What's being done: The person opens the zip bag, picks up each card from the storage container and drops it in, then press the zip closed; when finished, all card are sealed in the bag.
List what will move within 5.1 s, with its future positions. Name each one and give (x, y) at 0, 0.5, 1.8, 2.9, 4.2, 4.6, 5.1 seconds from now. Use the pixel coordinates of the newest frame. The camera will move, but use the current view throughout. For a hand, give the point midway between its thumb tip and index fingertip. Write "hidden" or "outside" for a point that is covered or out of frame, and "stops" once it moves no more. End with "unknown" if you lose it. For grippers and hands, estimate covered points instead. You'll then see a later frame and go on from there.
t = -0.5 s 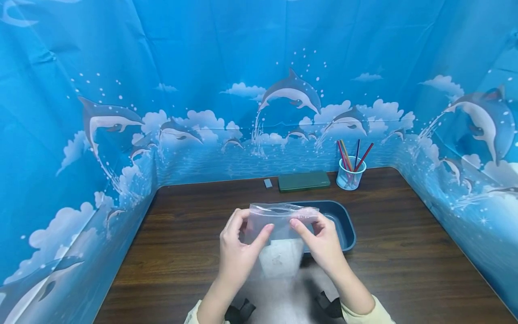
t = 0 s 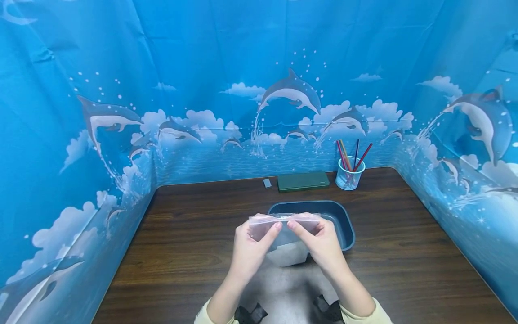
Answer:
clear zip bag with white cards: (283, 241) (281, 239) (279, 249) (270, 240) (241, 235) (239, 237) (237, 241)
left hand: (274, 223) (274, 221) (256, 230) (242, 221) (211, 209) (213, 212) (213, 215)
right hand: (282, 221) (279, 219) (293, 228) (293, 220) (268, 250) (260, 262) (255, 264)

